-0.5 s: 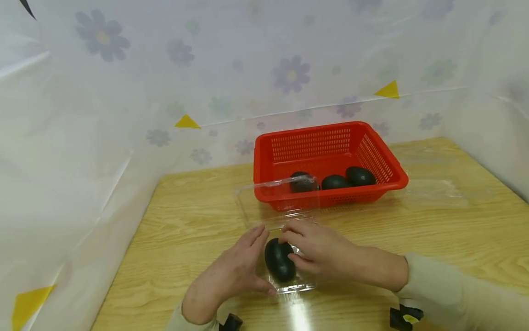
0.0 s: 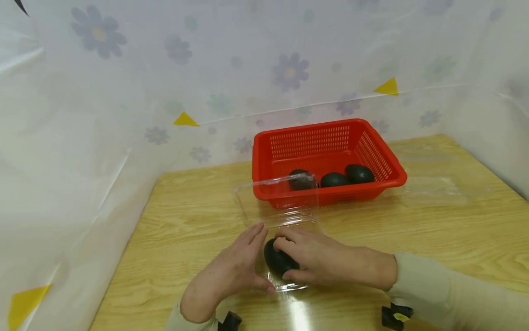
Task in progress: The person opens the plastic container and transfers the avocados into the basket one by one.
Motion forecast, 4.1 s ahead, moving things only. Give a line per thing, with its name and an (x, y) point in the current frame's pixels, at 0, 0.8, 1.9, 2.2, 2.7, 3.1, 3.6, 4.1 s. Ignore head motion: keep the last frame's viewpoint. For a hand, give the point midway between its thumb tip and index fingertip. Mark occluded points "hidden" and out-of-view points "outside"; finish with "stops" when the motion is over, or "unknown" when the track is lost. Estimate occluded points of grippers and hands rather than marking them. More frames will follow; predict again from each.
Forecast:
dark green avocado: (281, 260) (287, 261) (304, 235) (311, 227) (322, 214) (334, 204) (339, 185) (335, 167)
right hand: (281, 264) (283, 263) (295, 240) (301, 231) (313, 217) (325, 206) (331, 187) (329, 170)

